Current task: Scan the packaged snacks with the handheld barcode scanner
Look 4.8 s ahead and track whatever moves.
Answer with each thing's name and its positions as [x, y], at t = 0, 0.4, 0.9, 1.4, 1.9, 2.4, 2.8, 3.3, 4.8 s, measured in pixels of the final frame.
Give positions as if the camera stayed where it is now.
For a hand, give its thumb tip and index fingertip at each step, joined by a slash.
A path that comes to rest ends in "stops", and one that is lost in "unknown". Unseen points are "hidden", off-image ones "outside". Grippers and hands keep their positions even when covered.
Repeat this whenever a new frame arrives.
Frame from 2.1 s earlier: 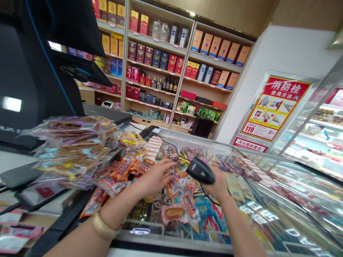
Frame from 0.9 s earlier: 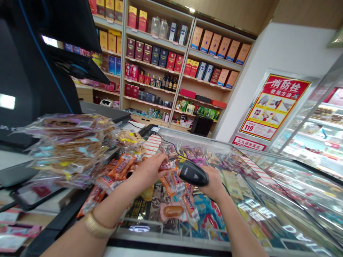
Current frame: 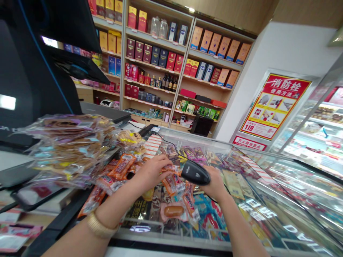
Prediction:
orange sausage snack packet: hidden hidden hidden [165, 159] [167, 160] [175, 173] hidden hidden hidden
orange sausage snack packet: [123, 166] [123, 166] [123, 166] [123, 166] [123, 166] [123, 166] [130, 161] [138, 155] [168, 173]
left hand: [172, 174]/[174, 168] [155, 168]/[166, 162] [155, 162]/[157, 164] [168, 162]/[169, 158] [172, 162]/[167, 158] [172, 169]/[175, 163] [141, 156]/[137, 155] [132, 164]/[136, 155] [155, 166]/[161, 160]

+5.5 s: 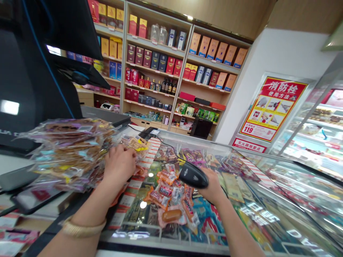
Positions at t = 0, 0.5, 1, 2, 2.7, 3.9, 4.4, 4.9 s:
orange sausage snack packet: hidden hidden hidden [144, 173] [159, 160] [170, 188] stops
orange sausage snack packet: hidden hidden hidden hidden hidden hidden [143, 172] [146, 152]
left hand: [135, 158]/[135, 157] [162, 165]/[159, 166] [167, 168]/[165, 171] [141, 175]/[144, 177] [164, 160]/[163, 158] [133, 171]/[129, 170] [141, 177]/[142, 177] [145, 147]/[147, 148]

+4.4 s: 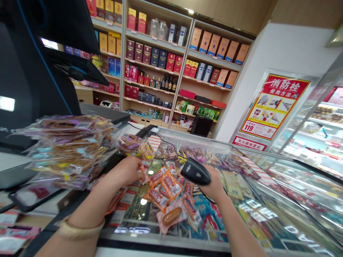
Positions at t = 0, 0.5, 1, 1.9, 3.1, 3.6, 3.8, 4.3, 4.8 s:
orange sausage snack packet: [143, 170] [146, 150] [157, 163] hidden hidden hidden hidden hidden hidden
orange sausage snack packet: hidden [139, 179] [151, 175] [170, 170] hidden hidden hidden hidden hidden
orange sausage snack packet: hidden hidden hidden hidden [157, 157] [161, 160] [172, 173] [169, 176] [169, 176]
orange sausage snack packet: hidden hidden hidden [103, 189] [103, 189] [103, 189] [103, 189] [113, 193] [126, 182]
left hand: [141, 175]/[142, 175] [145, 145]/[147, 146] [160, 169]/[163, 157] [166, 171]/[172, 161] [163, 164]/[161, 155] [166, 166]/[165, 157] [168, 173]/[173, 163] [121, 197]/[124, 172] [122, 195]/[134, 184]

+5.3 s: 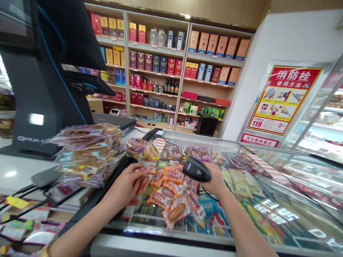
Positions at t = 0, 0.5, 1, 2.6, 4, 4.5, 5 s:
orange sausage snack packet: [145, 171] [158, 151] [170, 162] hidden hidden hidden hidden
orange sausage snack packet: hidden hidden hidden [151, 170] [167, 181] [167, 181] hidden
orange sausage snack packet: hidden [144, 184] [144, 184] [144, 184] [146, 185] [156, 161] [165, 165]
left hand: [140, 178]/[147, 179] [157, 156]/[162, 156] [163, 165]/[169, 159] [151, 171]/[152, 171] [148, 188]/[149, 173] [158, 166]/[155, 159] [167, 168]/[166, 160]

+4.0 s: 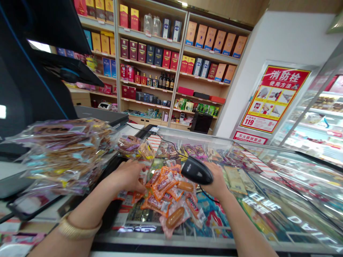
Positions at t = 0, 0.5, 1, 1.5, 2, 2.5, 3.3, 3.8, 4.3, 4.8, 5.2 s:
black handheld barcode scanner: [197, 171] [197, 171] [196, 174] [199, 171] [198, 172] [196, 173] [193, 175] [194, 173] [195, 171] [200, 165] [200, 165]
orange sausage snack packet: [139, 187] [151, 161] [161, 166] [176, 176] [176, 176] hidden hidden hidden hidden hidden hidden
orange sausage snack packet: hidden hidden hidden [123, 192] [125, 193] [139, 152] [163, 166] [170, 171] [170, 171] hidden hidden
clear and yellow snack packet: [146, 151] [146, 151] [146, 151] [146, 151] [146, 151] [146, 151] [146, 151] [146, 151] [147, 150] [165, 151] [166, 151]
left hand: [142, 191]/[143, 174] [153, 167]/[150, 159] [164, 170]/[162, 161] [153, 159]/[154, 156] [133, 183]/[133, 177] [148, 152]/[141, 160] [161, 159]/[155, 165] [153, 161]/[153, 154] [153, 161]/[153, 153] [161, 167]/[169, 159] [162, 167]/[169, 159]
right hand: [199, 177]/[197, 173] [198, 176]/[196, 172] [196, 180]/[194, 175] [198, 177]/[197, 172] [198, 178]/[196, 172] [196, 179]/[196, 176] [194, 180]/[194, 178] [196, 179]/[195, 174] [193, 178]/[195, 173] [199, 171]/[199, 167] [199, 171]/[199, 166]

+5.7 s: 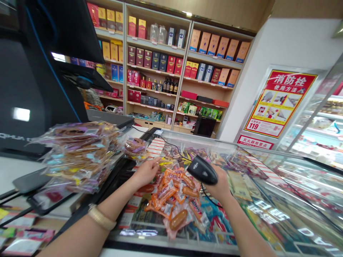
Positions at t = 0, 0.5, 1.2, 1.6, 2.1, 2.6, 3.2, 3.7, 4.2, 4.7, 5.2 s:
purple-edged snack packet: [135, 146] [136, 145] [137, 145] [143, 143] [172, 157] [167, 160] [167, 161] [167, 161] hidden hidden hidden
clear packet with round brown snack: hidden hidden hidden hidden [136, 150] [136, 150] [137, 149] [146, 143] [172, 158] [172, 157] [167, 159]
left hand: [160, 167]/[163, 158] [144, 153]/[133, 137] [142, 153]/[125, 142] [147, 150]/[139, 133] [166, 166]/[170, 147] [160, 166]/[161, 150] [142, 151]/[127, 142] [146, 152]/[139, 135] [163, 165]/[168, 147] [162, 163]/[164, 144] [142, 155]/[135, 144]
right hand: [203, 176]/[202, 172] [200, 177]/[201, 175] [199, 178]/[200, 175] [200, 177]/[200, 174] [203, 175]/[202, 169] [202, 176]/[201, 171] [200, 176]/[202, 174] [201, 177]/[201, 174] [196, 179]/[197, 174] stops

